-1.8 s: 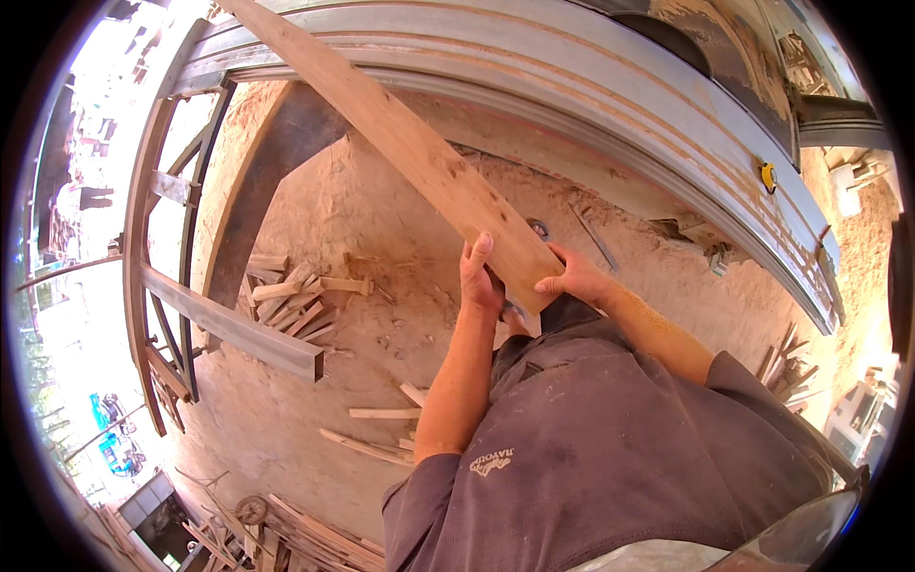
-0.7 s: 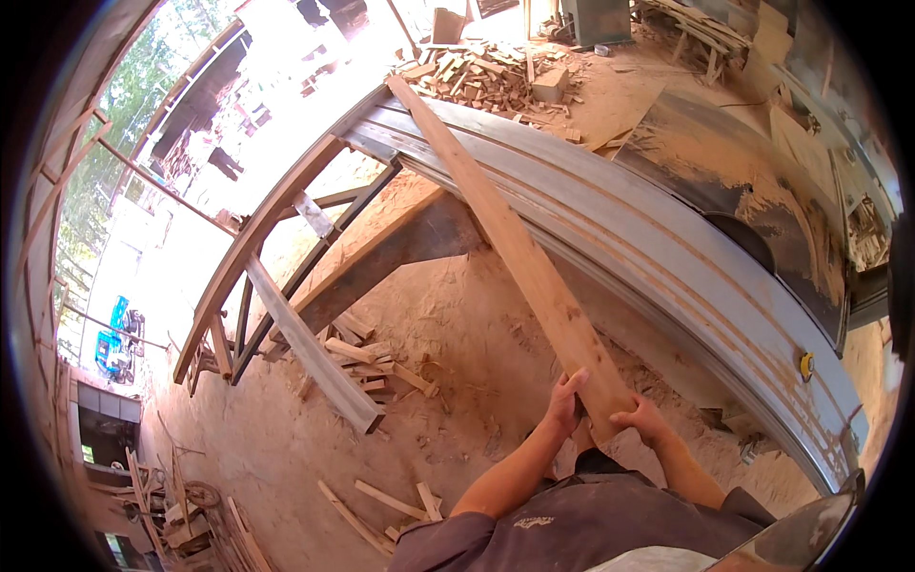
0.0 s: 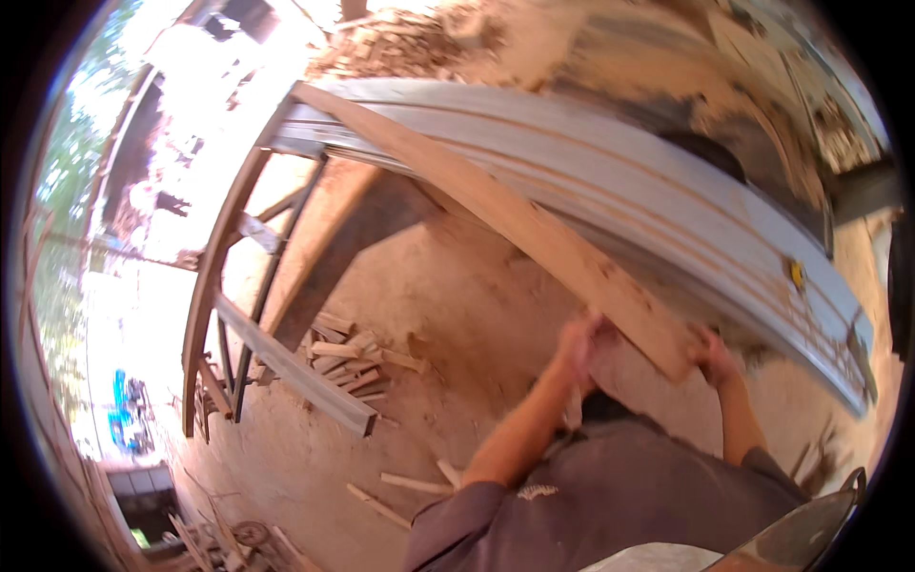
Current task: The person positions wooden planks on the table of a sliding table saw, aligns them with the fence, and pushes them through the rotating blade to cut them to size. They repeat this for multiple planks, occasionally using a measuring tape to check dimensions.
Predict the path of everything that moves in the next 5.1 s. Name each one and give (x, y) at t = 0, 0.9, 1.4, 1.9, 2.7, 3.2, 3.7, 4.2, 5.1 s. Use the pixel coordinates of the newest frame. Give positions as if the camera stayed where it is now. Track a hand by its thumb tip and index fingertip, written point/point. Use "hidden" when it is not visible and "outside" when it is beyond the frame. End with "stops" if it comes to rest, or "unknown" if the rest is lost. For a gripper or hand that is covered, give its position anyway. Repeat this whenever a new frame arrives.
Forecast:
long wooden plank: (500, 207) (599, 211) (602, 186) (563, 183) (703, 212) (690, 215) (721, 234) (771, 303) (800, 330)
metal sliding saw table: (572, 169) (644, 199) (623, 192) (592, 200) (690, 234) (705, 248) (705, 248) (705, 248) (830, 319)
left hand: (598, 311)/(609, 310) (612, 263)/(625, 269) (636, 254)/(649, 262) (664, 273)/(671, 279) (760, 314)/(762, 314) (722, 267)/(736, 243) (748, 274)/(760, 262) (731, 285)/(750, 256) (809, 355)/(818, 338)
right hand: (691, 355)/(686, 329) (795, 326)/(793, 319) (794, 341)/(788, 339) (797, 336)/(791, 337) (817, 381)/(812, 382) (725, 458)/(720, 461) (727, 469)/(726, 463) (750, 476)/(750, 473) (853, 402)/(858, 388)

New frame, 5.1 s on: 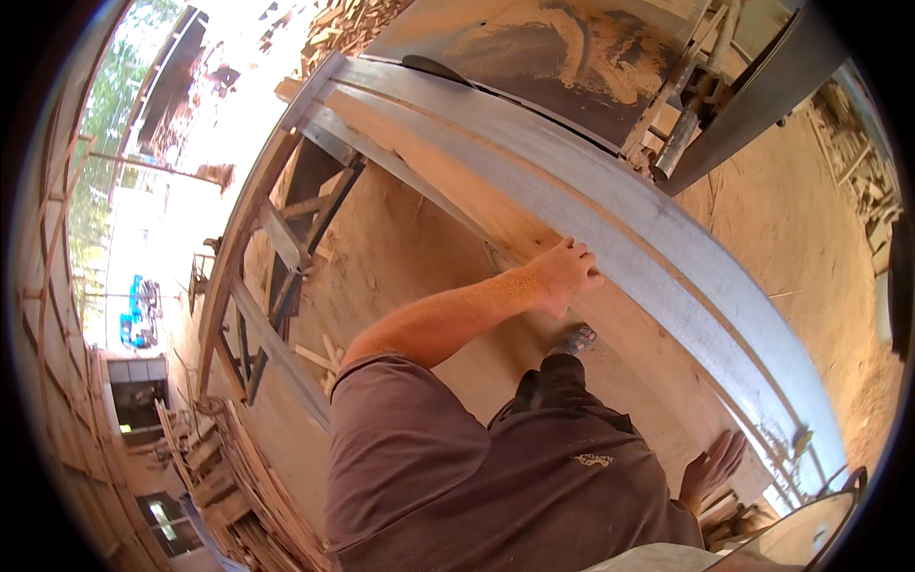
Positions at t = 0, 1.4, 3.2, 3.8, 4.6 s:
long wooden plank: (550, 257) (680, 298) (761, 390) (764, 353) (767, 346)
metal sliding saw table: (593, 250) (706, 375) (772, 457) (770, 432) (770, 432)
left hand: (561, 298)/(591, 281) (757, 433)/(763, 414) (778, 416)/(753, 401) (777, 373)/(749, 365) (771, 359)/(741, 354)
right hand: (717, 449)/(733, 431) (787, 500)/(804, 465) (805, 491)/(825, 462) (808, 460)/(829, 417) (808, 449)/(831, 407)

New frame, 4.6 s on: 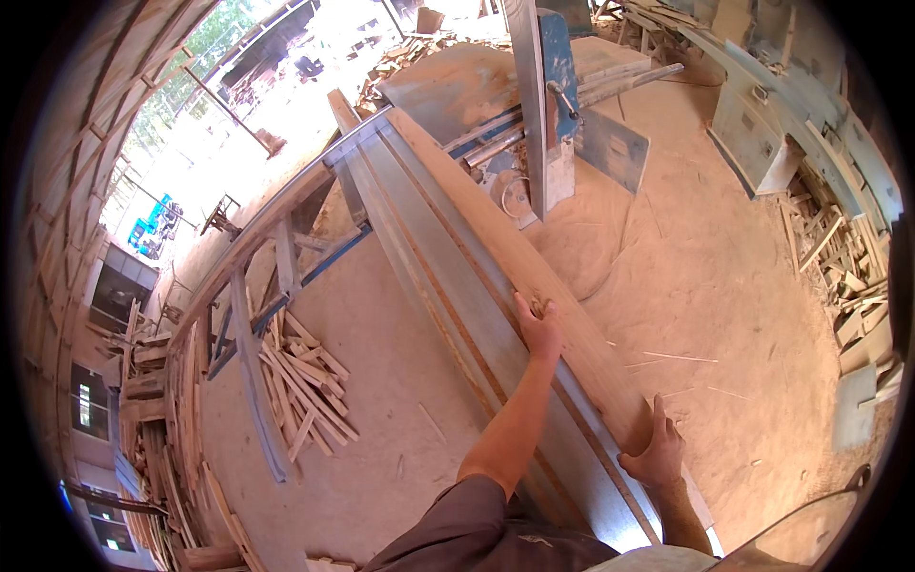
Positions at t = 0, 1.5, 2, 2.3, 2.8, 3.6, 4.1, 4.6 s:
long wooden plank: (536, 279) (535, 267) (569, 349) (575, 370) (572, 373) (545, 275) (525, 248) (509, 235)
metal sliding saw table: (503, 336) (503, 336) (503, 336) (503, 336) (503, 336) (503, 336) (493, 298) (473, 285)
left hand: (553, 303)/(518, 292) (541, 285)/(513, 278) (494, 262)/(481, 256) (486, 251)/(479, 253) (484, 241)/(473, 247) (510, 248)/(485, 244) (515, 246)/(491, 243) (508, 233)/(485, 232)
right hand: (630, 454)/(664, 396) (653, 415)/(655, 426) (683, 482)/(684, 475) (697, 519)/(700, 508) (650, 508)/(653, 507) (653, 488)/(654, 477) (654, 475)/(650, 462) (645, 461)/(642, 444)

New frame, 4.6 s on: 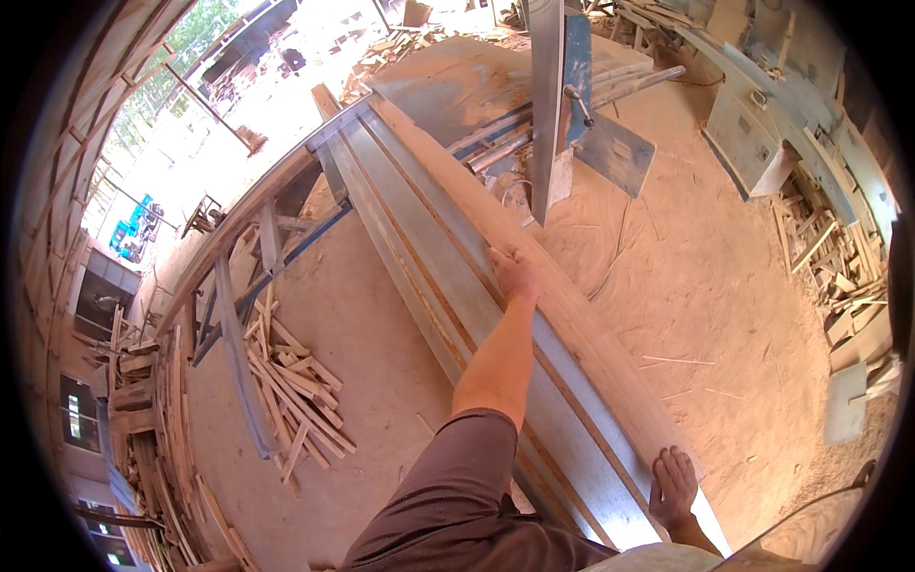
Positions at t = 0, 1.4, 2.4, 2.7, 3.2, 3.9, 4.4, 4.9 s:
long wooden plank: (522, 257) (515, 259) (489, 228) (480, 217) (463, 199) (452, 185) (446, 176) (440, 169)
metal sliding saw table: (489, 317) (493, 315) (479, 285) (475, 277) (471, 262) (464, 247) (458, 238) (455, 230)
left hand: (517, 252)/(491, 250) (474, 363)/(442, 357) (454, 329)/(422, 324) (448, 320)/(417, 315) (442, 307)/(414, 304) (433, 286)/(407, 284) (423, 274)/(398, 271) (415, 259)/(391, 257)
right hand: (662, 480)/(660, 465) (637, 436)/(634, 417) (613, 398)/(606, 376) (605, 388)/(600, 364) (592, 369)/(586, 346) (576, 343)/(566, 317) (562, 324)/(554, 299) (547, 304)/(539, 279)

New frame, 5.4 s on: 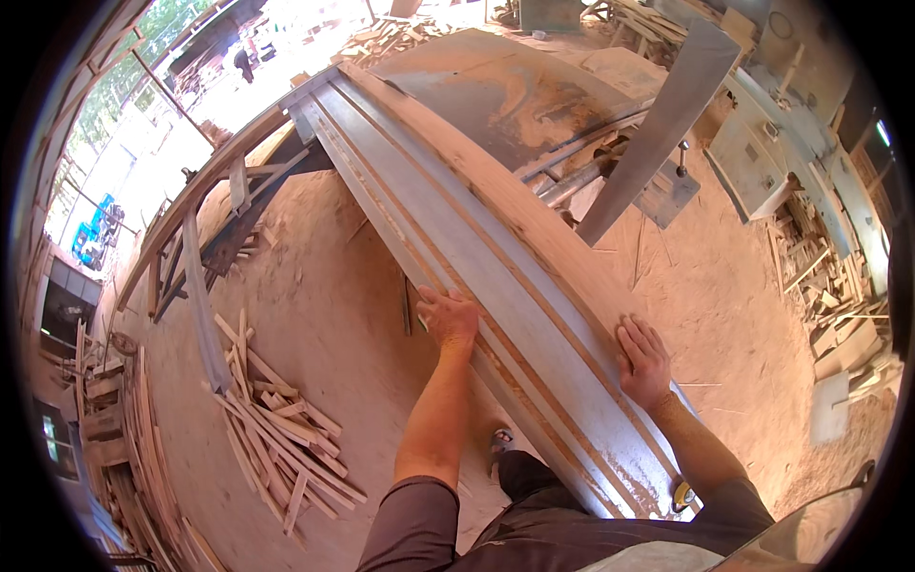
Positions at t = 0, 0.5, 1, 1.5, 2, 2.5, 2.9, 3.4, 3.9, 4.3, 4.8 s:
long wooden plank: (503, 189) (485, 174) (473, 161) (470, 154) (471, 153) (460, 145) (451, 136) (448, 133) (440, 127) (433, 121) (424, 116)
metal sliding saw table: (489, 252) (475, 241) (463, 235) (462, 234) (458, 237) (452, 226) (447, 221) (441, 216) (435, 208) (431, 202) (425, 195)
left hand: (454, 294)/(418, 290) (437, 275)/(403, 273) (432, 269)/(401, 267) (430, 270)/(399, 268) (420, 263)/(388, 258) (413, 247)/(382, 245) (405, 236)/(376, 235) (396, 225)/(370, 225) (387, 215)/(362, 215) (383, 206)/(358, 206) (379, 197)/(356, 200)
right hand: (629, 354)/(623, 329) (611, 334)/(605, 309) (600, 322)/(596, 300) (598, 320)/(594, 300) (588, 309)/(583, 288) (573, 292)/(567, 275) (560, 275)/(554, 259) (546, 261)/(539, 244) (532, 245)/(526, 231) (521, 233)/(514, 219) (511, 221)/(503, 208)

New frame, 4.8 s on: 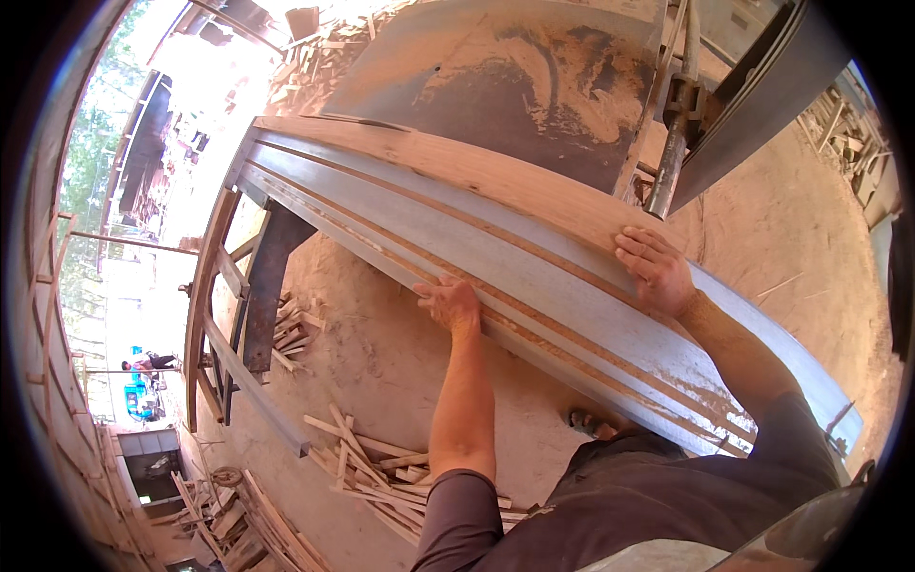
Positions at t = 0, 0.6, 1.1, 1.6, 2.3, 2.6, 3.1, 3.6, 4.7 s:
long wooden plank: (455, 162) (438, 159) (424, 153) (406, 148) (389, 144) (388, 145) (387, 144) (381, 142) (364, 141)
metal sliding saw table: (493, 246) (477, 243) (465, 234) (448, 224) (433, 214) (432, 214) (430, 212) (426, 208) (410, 204)
left hand: (443, 277)/(413, 289) (429, 269)/(399, 280) (413, 260)/(385, 271) (395, 248)/(371, 260) (379, 237)/(358, 251) (377, 235)/(355, 248) (368, 231)/(347, 243) (361, 225)/(342, 238) (344, 216)/(329, 229)
right hand: (637, 266)/(624, 253) (616, 253)/(603, 242) (592, 240)/(577, 228) (561, 225)/(546, 213) (535, 209)/(522, 200) (528, 207)/(515, 199) (515, 200)/(501, 192) (498, 194)/(485, 186) (463, 181)/(451, 176)

